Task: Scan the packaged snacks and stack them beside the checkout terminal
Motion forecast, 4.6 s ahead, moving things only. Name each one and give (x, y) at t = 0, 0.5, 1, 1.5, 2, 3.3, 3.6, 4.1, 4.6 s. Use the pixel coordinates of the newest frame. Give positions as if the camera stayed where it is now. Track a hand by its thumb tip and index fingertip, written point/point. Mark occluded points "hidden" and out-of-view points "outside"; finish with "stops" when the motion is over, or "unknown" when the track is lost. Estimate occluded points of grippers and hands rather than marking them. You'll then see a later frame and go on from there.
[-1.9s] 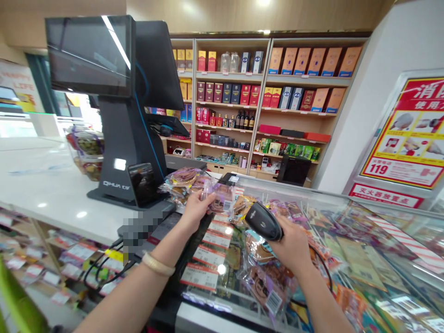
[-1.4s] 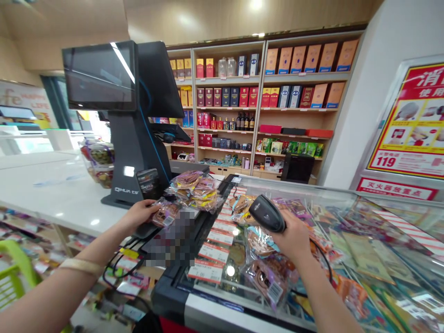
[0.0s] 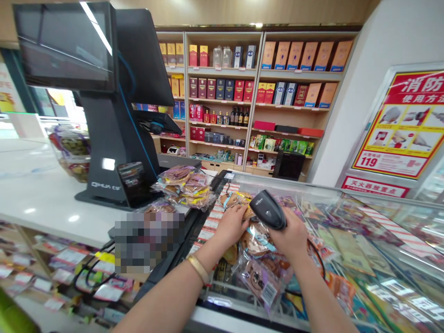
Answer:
black barcode scanner: (268, 210) (267, 211) (263, 214) (264, 212) (265, 212) (263, 213) (264, 212) (261, 213) (257, 216)
yellow snack packet: (237, 201) (229, 194) (236, 196) (211, 190) (156, 201) stops
left hand: (247, 219)/(250, 210) (233, 202)/(231, 198) (234, 205)/(235, 201) (206, 194)/(199, 184) (145, 200)/(133, 196) (233, 205)/(231, 201) (226, 194)/(229, 197) (228, 197)/(221, 196) (227, 197)/(222, 196)
right hand: (268, 219)/(270, 212) (269, 221)/(269, 215) (263, 223)/(266, 222) (264, 223)/(268, 218) (263, 221)/(267, 214) (261, 222)/(266, 218) (262, 221)/(267, 218) (260, 223)/(264, 217) (264, 227)/(261, 221)

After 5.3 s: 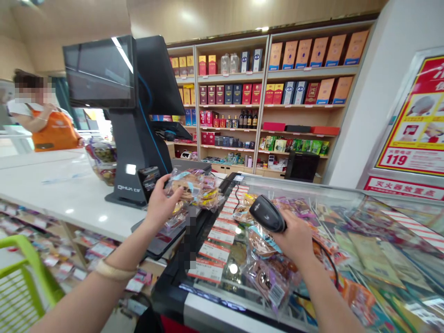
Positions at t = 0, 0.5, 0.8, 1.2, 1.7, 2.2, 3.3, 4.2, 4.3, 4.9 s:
blue-striped brown snack packet: (184, 185) (170, 202) (173, 200) stops
blue-striped brown snack packet: (245, 216) (245, 216) (245, 216) (245, 216) (248, 215) (238, 205) (229, 202) (178, 173) (172, 170) (174, 178)
left hand: (183, 187)/(174, 176) (161, 198)/(155, 192) (165, 195)/(160, 190) (225, 215)/(228, 204) (240, 222)/(245, 212) (233, 200)/(228, 198) (231, 209)/(236, 205) unknown

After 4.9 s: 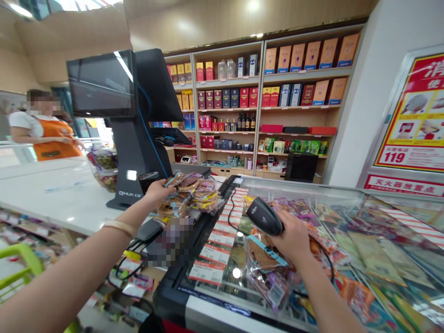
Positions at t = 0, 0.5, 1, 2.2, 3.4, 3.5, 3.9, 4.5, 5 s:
blue-striped brown snack packet: (264, 252) (264, 252) (264, 252) (220, 221) (177, 176) (177, 176) (180, 183) (177, 182) (175, 182)
purple snack packet: (269, 283) (269, 283) (269, 283) (269, 283) (269, 283) (269, 283) (269, 283) (269, 283) (272, 272)
left hand: (176, 187)/(172, 184) (177, 185)/(169, 179) (198, 197)/(198, 184) (224, 230)/(223, 224) (176, 181)/(177, 171) (176, 181)/(176, 172) (181, 188)/(176, 174) (196, 197)/(194, 179) (270, 283)/(257, 250)
right hand: (270, 226)/(268, 219) (269, 226)/(268, 217) (271, 224)/(270, 217) (266, 231)/(265, 224) (262, 232)/(262, 224) (263, 233)/(263, 223) (264, 233)/(263, 225) (265, 228)/(268, 220) (268, 222)/(269, 213)

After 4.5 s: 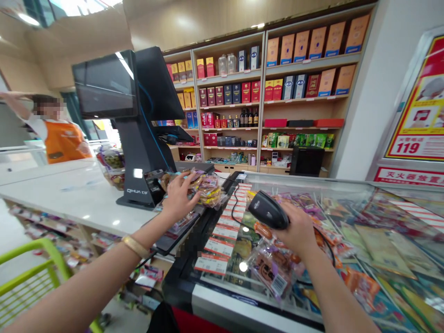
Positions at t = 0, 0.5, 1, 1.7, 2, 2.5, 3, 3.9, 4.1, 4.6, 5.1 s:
black barcode scanner: (268, 211) (268, 205) (268, 206) (256, 223) (255, 223) (265, 215) (267, 213) (272, 208) stops
blue-striped brown snack packet: (181, 179) (178, 179) (178, 179) (178, 179) (178, 179) hidden hidden (176, 187) (175, 187) (174, 187) (171, 191)
purple snack packet: (271, 269) (275, 264) (266, 262) (206, 202) (204, 203) (169, 168) (178, 178) hidden hidden hidden (150, 204)
left hand: (199, 193)/(196, 176) (272, 274)/(260, 243) (263, 260)/(250, 246) (207, 209)/(196, 206) (206, 209)/(195, 207) (168, 174)/(162, 172) (174, 183)/(174, 175) (184, 195)/(174, 177) (184, 194)/(174, 179) (181, 195)/(172, 178) (150, 190)/(155, 187)
right hand: (267, 221)/(270, 213) (270, 216)/(271, 207) (269, 216)/(270, 203) (267, 231)/(261, 224) (267, 232)/(261, 224) (267, 225)/(267, 217) (264, 223)/(270, 216) (268, 218)/(273, 207) stops

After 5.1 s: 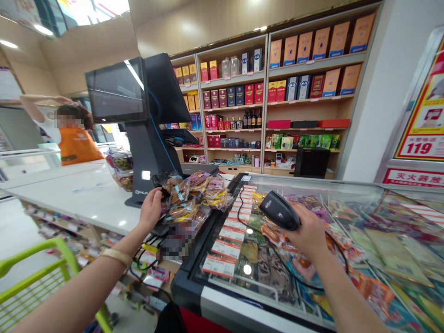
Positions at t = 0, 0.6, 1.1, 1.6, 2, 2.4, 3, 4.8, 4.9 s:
black barcode scanner: (280, 211) (280, 211) (293, 203) (299, 199) (297, 201) (281, 210) (278, 212) (288, 203) (288, 202)
purple snack packet: (158, 205) (149, 219) stops
purple snack packet: hidden hidden hidden (276, 202) (273, 201) (242, 189) (240, 190) hidden (239, 224)
yellow snack packet: hidden hidden hidden hidden hidden (258, 201) (258, 201) (261, 197) (253, 188)
left hand: (158, 191)/(163, 189) (139, 197)/(147, 199) (228, 209)/(230, 202) (286, 200)/(280, 198) (281, 204)/(267, 187) (239, 193)/(229, 188) (236, 194)/(228, 187) (259, 197)/(257, 196) (255, 193)/(254, 194)
right hand: (275, 221)/(281, 212) (275, 222)/(280, 211) (296, 213)/(296, 206) (303, 210)/(304, 204) (300, 211)/(302, 207) (284, 219)/(285, 213) (279, 222)/(280, 214) (293, 213)/(293, 207) (293, 213)/(293, 207)

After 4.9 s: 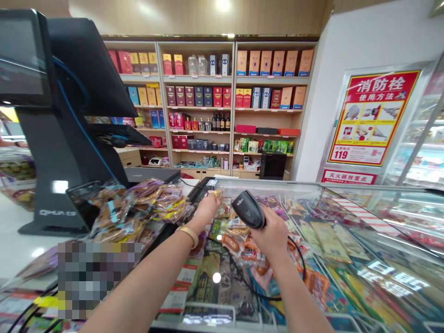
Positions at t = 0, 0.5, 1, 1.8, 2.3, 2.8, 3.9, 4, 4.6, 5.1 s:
black barcode scanner: (249, 210) (243, 217) (241, 217) (248, 214) (255, 209) (255, 209) (234, 227) (232, 230) (288, 192) (312, 208)
yellow snack packet: (215, 197) (200, 205) (204, 209) (194, 240) (192, 242) stops
blue-striped brown snack packet: hidden hidden hidden hidden (234, 217) hidden (190, 208) (192, 209) (185, 215) (179, 215)
left hand: (219, 201)/(219, 202) (198, 207)/(197, 206) (206, 214)/(202, 210) (196, 224)/(193, 228) (205, 217)/(208, 213) unknown
right hand: (254, 221)/(254, 214) (245, 226)/(246, 221) (242, 228)/(245, 223) (248, 224)/(250, 220) (256, 220)/(257, 216) (257, 218)/(259, 215) (237, 237)/(235, 224) (234, 241)/(232, 225) (278, 206)/(282, 203) (305, 219)/(307, 217)

